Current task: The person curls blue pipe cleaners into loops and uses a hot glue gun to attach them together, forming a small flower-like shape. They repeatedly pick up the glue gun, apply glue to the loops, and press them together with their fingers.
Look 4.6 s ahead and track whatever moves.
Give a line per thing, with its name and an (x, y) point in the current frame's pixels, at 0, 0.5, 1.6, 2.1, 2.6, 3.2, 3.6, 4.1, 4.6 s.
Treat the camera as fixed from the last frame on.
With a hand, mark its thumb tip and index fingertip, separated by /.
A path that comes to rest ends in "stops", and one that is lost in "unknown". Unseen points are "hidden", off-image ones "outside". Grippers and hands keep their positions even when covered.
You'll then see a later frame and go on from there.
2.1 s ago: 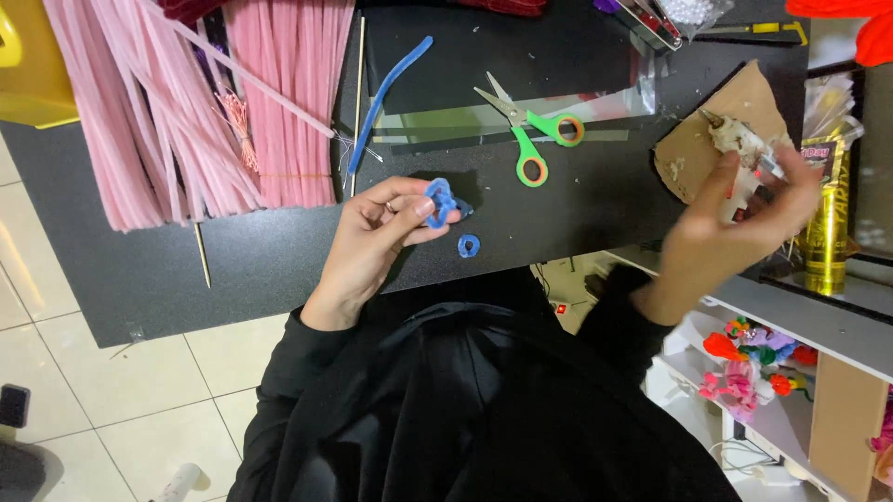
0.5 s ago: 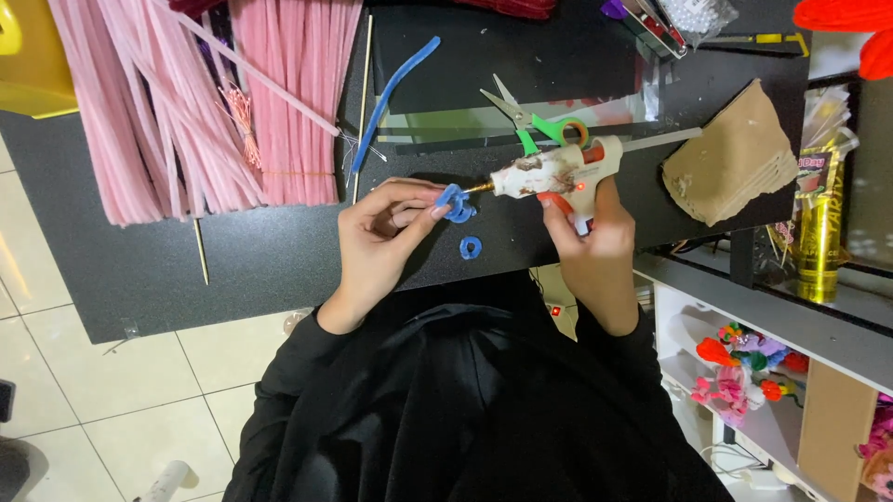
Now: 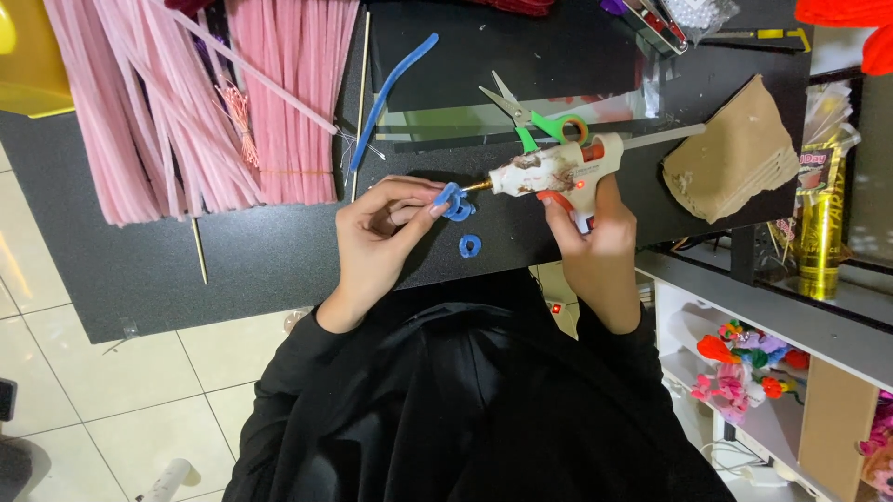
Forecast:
white and orange hot glue gun: (561, 172) (560, 177) (771, 178) (758, 164) (746, 164) stops
blue pipe cleaner flower: (448, 197) (444, 199) (420, 184) (414, 180) (417, 184) (428, 189) (394, 198) (418, 188) (423, 188)
blue pipe cleaner loop: (470, 245) (470, 245) (470, 245) (470, 245) (470, 244) (442, 153) (420, 156) (462, 174) (462, 172)
left hand: (442, 207)/(438, 191) (440, 203)/(435, 189) (419, 193)/(410, 184) (415, 185)/(402, 176) (417, 187)/(404, 175) (432, 193)/(420, 179) (389, 199)/(378, 189) (420, 194)/(410, 184) (425, 198)/(412, 184)
right hand: (544, 197)/(570, 178) (551, 207)/(576, 196) (749, 188)/(767, 211) (726, 172)/(753, 191) (469, 254)/(475, 230) (496, 174)/(491, 162) (432, 152)/(412, 131) (468, 179)/(460, 168) (463, 179)/(463, 168)

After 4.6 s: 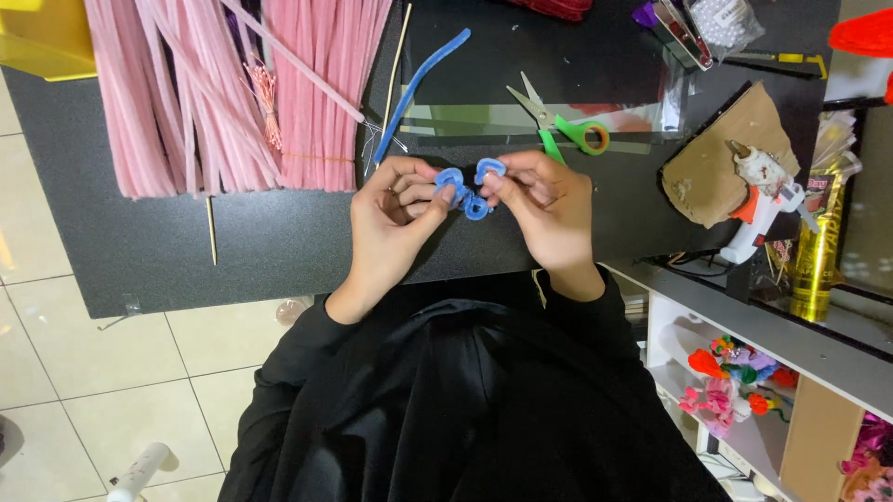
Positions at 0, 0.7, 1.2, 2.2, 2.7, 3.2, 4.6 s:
blue pipe cleaner loop: (490, 170) (484, 181) (477, 187) (470, 188) (475, 187) (475, 187) hidden
right hand: (490, 177)/(491, 166) (484, 188)/(489, 181) (473, 188)/(482, 184) (464, 189)/(473, 183) (462, 193)/(478, 172) (470, 193)/(489, 177) (465, 203)/(486, 189)

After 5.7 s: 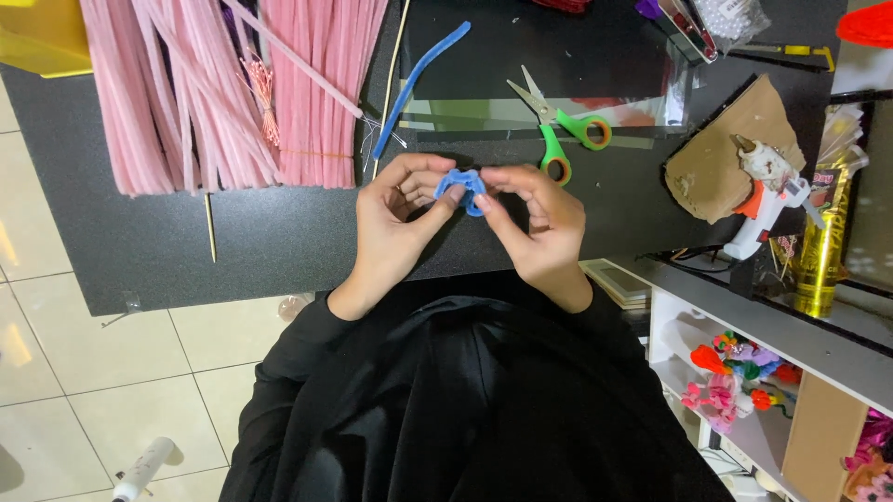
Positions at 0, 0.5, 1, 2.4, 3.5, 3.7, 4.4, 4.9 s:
blue pipe cleaner flower: (460, 184) (466, 182) (480, 188) (469, 186) (461, 185) stops
left hand: (464, 191)/(454, 162) (466, 195)/(454, 159) (466, 205)/(465, 157) (465, 200)/(464, 167) (458, 193)/(458, 166) (457, 193)/(455, 162) (458, 207)/(445, 146) (455, 192)/(454, 166)
right hand: (478, 198)/(484, 172) (469, 187)/(489, 166) (488, 177)/(511, 173) (479, 185)/(475, 181) (479, 189)/(477, 174) (474, 193)/(475, 175) (473, 180)/(518, 173) (466, 193)/(478, 170)

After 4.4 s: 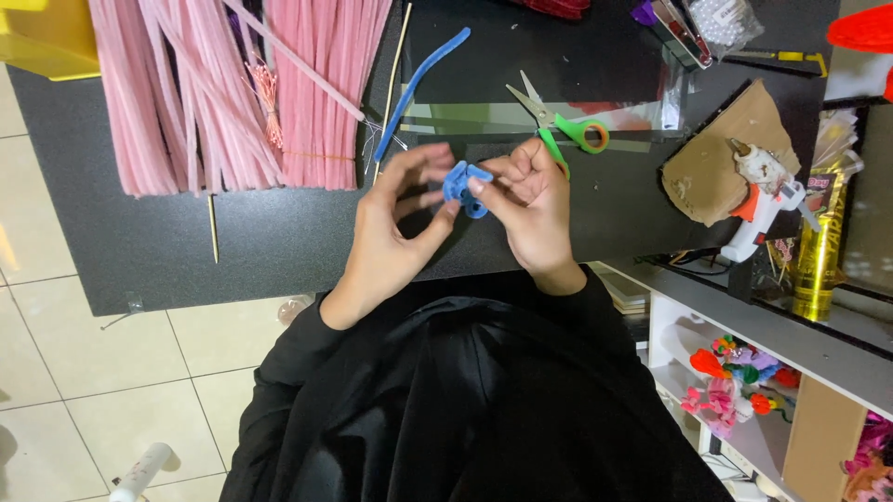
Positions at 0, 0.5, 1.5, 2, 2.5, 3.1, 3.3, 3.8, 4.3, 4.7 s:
white and orange hot glue gun: (767, 181) (767, 181) (767, 181) (767, 181) (767, 181) (767, 181) (779, 180) (772, 184) (822, 203) (576, 173)
blue pipe cleaner flower: (465, 183) (459, 183) (457, 185) (470, 196) (466, 212) (459, 200) (459, 189) (449, 174) (451, 181) (460, 190)
left hand: (459, 207)/(447, 147) (456, 193)/(455, 167) (458, 194)/(454, 174) (470, 234)/(455, 152) (483, 252)/(470, 168) (461, 204)/(463, 179) (457, 193)/(460, 173) (453, 184)/(453, 162) (455, 191)/(457, 170) (468, 195)/(464, 175)
right hand: (473, 181)/(518, 174) (467, 194)/(479, 171) (465, 193)/(484, 179) (476, 195)/(502, 162) (474, 215)/(515, 168) (497, 215)/(509, 182) (772, 184)/(793, 175) (739, 201)/(767, 226) (765, 205)/(803, 183) (557, 196)/(587, 188)

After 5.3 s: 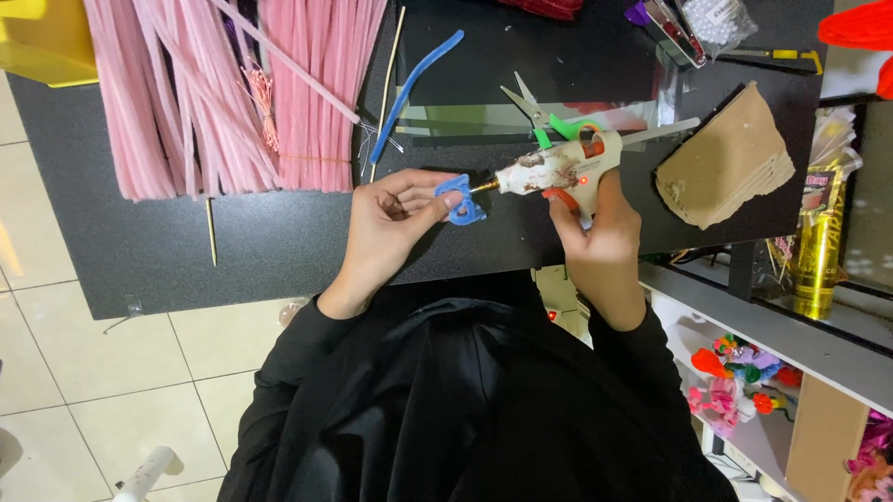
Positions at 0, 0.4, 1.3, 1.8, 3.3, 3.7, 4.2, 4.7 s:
white and orange hot glue gun: (562, 169) (564, 169) (656, 173) (773, 173) (747, 166) stops
blue pipe cleaner flower: (453, 191) (454, 190) (447, 187) (432, 185) (440, 192) (446, 192) (452, 187) (452, 197)
left hand: (462, 198)/(459, 177) (462, 198)/(459, 177) (450, 195)/(448, 175) (436, 188)/(434, 174) (446, 196)/(444, 177) (449, 199)/(447, 179) (450, 197)/(448, 180) (454, 204)/(455, 186)
right hand: (556, 190)/(578, 187) (554, 191)/(577, 183) (639, 191)/(693, 150) (745, 185)/(773, 208) (477, 189)/(481, 173) (469, 193)/(483, 161) (469, 192)/(486, 169) (467, 203)/(486, 174)

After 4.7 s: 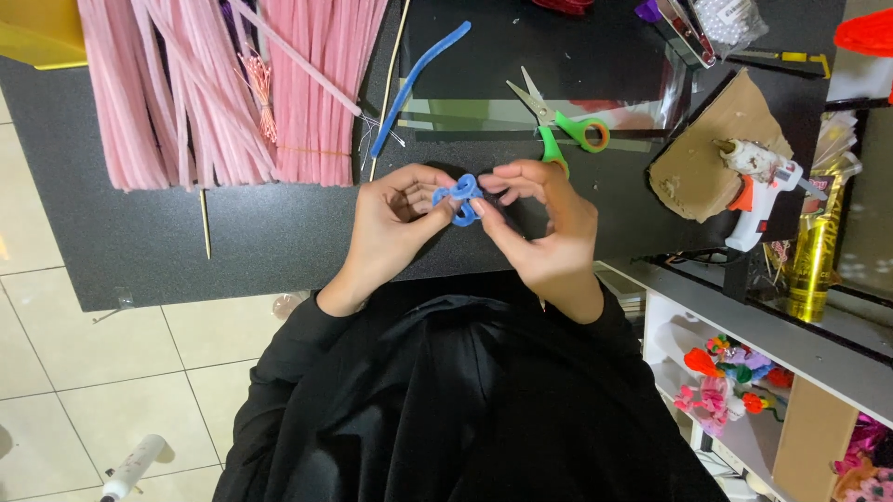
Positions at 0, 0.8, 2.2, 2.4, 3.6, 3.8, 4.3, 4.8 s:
blue pipe cleaner flower: (458, 194) (462, 209) (458, 205) (457, 211) (471, 270) (472, 269) (464, 217) (466, 202)
left hand: (459, 201)/(460, 183) (463, 213)/(468, 196) (458, 207)/(420, 173) (460, 211)/(417, 180) (458, 268)/(422, 290) (455, 264)/(412, 286) (461, 218)/(418, 195) (457, 202)/(412, 173)
right hand: (473, 201)/(495, 171) (478, 213)/(473, 194) (496, 194)/(497, 167) (495, 214)/(496, 191) (523, 296)/(532, 250) (519, 297)/(529, 253) (470, 248)/(496, 209) (476, 210)/(527, 169)

